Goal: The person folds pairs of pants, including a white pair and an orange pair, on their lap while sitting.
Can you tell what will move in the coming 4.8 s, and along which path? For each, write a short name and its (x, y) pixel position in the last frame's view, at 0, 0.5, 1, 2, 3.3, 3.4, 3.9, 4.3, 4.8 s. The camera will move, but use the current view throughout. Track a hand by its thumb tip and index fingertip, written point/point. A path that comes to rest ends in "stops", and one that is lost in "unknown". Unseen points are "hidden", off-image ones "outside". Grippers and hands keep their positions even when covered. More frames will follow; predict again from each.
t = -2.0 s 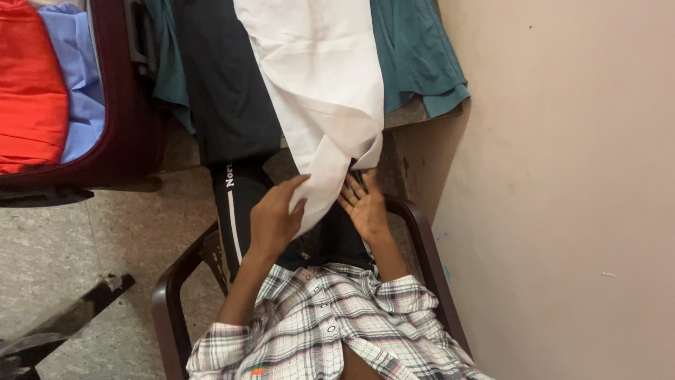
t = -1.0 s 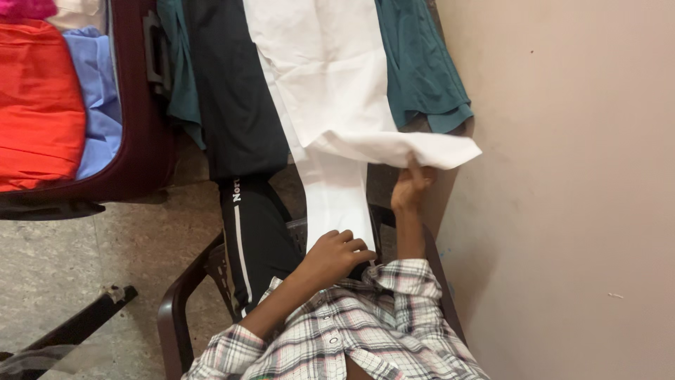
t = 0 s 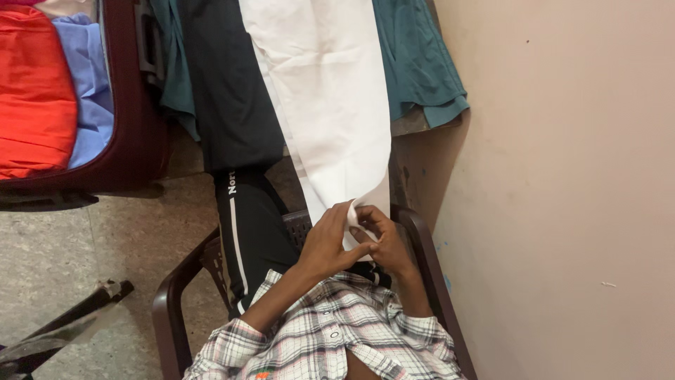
white pants: (323, 72) (326, 72) (323, 72) (322, 73) (316, 70) (314, 70) (308, 70) (311, 71) (313, 78)
left hand: (378, 248)/(355, 201) (346, 241)/(365, 219) (356, 237)/(354, 228) (267, 195)/(266, 198) (171, 213)/(163, 210) (164, 215)/(155, 213) (137, 224)/(124, 223) (184, 212)/(162, 216) (235, 176)/(227, 179)
right hand: (350, 230)/(349, 219) (376, 216)/(373, 214) (375, 213)/(395, 204) (390, 201)/(392, 194) (397, 200)/(396, 189) (396, 199)/(395, 190) (396, 200)/(399, 190) (370, 208)/(396, 186) (356, 176)/(378, 152)

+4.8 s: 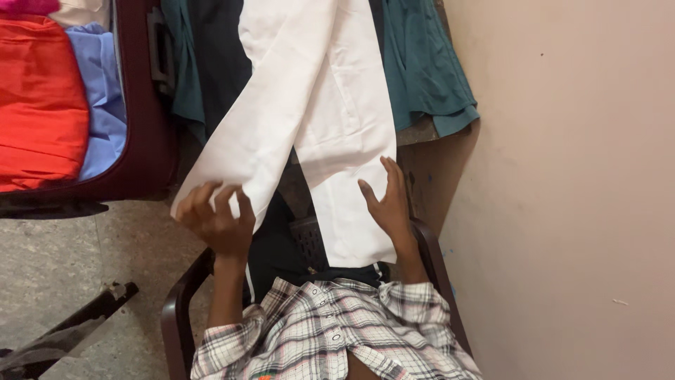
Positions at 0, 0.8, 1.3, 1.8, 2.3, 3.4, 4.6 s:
left hand: (240, 184)/(232, 188) (259, 143)/(238, 117) (255, 120)/(241, 104) (262, 100)/(274, 104) (235, 129)/(241, 123) (246, 225)/(236, 220) (286, 101)/(276, 85)
right hand: (361, 183)/(383, 159) (385, 151)/(387, 146) (383, 147)/(400, 136) (394, 132)/(388, 129) (406, 134)/(394, 134) (365, 219)/(371, 213) (365, 124)/(384, 103)

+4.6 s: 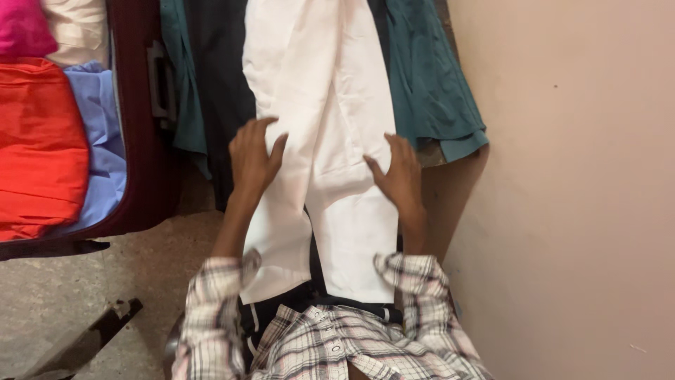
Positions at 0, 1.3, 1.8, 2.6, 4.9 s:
white pants: (322, 111) (286, 97) (278, 97) (282, 106) hidden
left hand: (284, 137)/(274, 119) (184, 88)/(179, 81) (185, 105)/(182, 72) (203, 11)/(189, 21) unknown
right hand: (367, 158)/(388, 136) (376, 101)/(381, 90) (383, 151)/(369, 131) (340, 20)/(359, 18) unknown

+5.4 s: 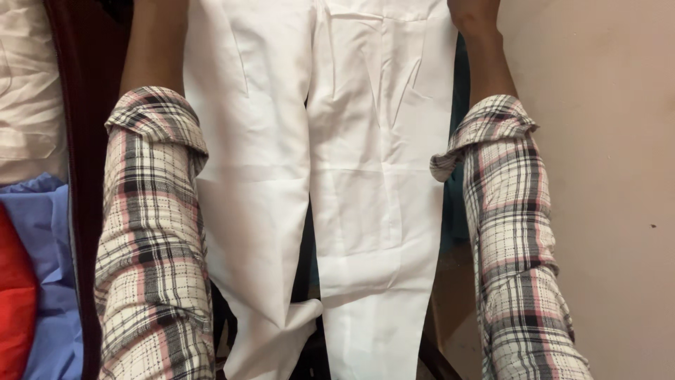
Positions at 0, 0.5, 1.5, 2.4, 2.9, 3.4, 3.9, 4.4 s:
white pants: hidden (312, 134) (341, 189) (332, 225) (346, 248) (339, 239) (345, 240) (337, 204)

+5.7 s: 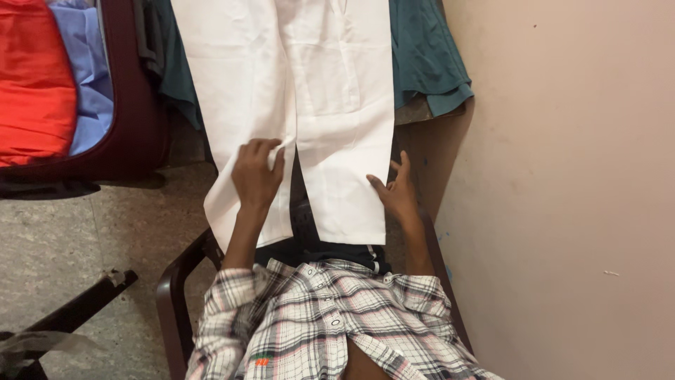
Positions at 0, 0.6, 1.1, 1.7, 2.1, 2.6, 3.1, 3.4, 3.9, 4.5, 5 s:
white pants: (293, 63) (292, 66) (289, 64) (286, 61) (285, 57) (285, 57) (282, 45) (279, 44) (273, 40) (280, 47) (283, 56)
left hand: (281, 150)/(275, 142) (214, 187)/(193, 172) (224, 199)/(215, 185) (332, 225)/(317, 211) (274, 190)/(245, 175) (212, 146)/(191, 140) (212, 106)/(192, 106) (193, 83)/(198, 94) (169, 85)/(175, 90) (187, 99)/(170, 91) (238, 187)/(190, 169)
right hand: (370, 178)/(405, 152) (393, 184)/(384, 181) (368, 201)/(368, 189) (381, 202)/(381, 194) (351, 194)/(361, 171) (289, 98)/(293, 92) (257, 79)/(261, 80) (264, 58)/(275, 66) (288, 16)/(271, 28) (295, 85)/(312, 67) (274, 173)/(281, 164)

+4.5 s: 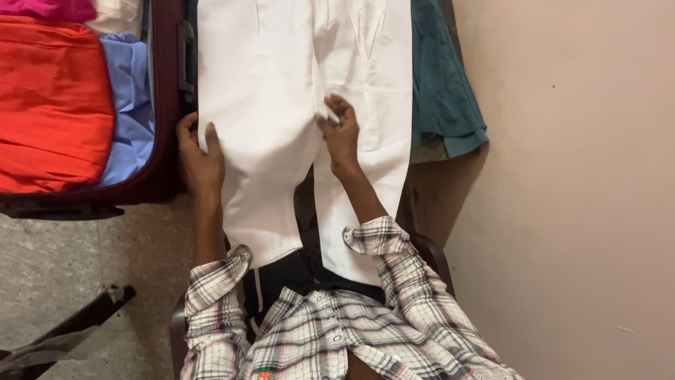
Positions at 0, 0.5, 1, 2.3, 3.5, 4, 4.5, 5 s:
left hand: (212, 128)/(195, 119) (254, 214)/(206, 193) (282, 227)/(262, 204) (283, 205)/(267, 192) (251, 194)/(237, 194) (290, 196)/(275, 177) (300, 201)/(295, 189) (284, 161)/(279, 151)
right hand: (318, 116)/(335, 99) (292, 203)/(297, 191) (325, 231)/(341, 202) (328, 216)/(339, 187) (353, 178)/(361, 174) (322, 203)/(323, 189) (310, 199)/(307, 188) (353, 160)/(356, 152)

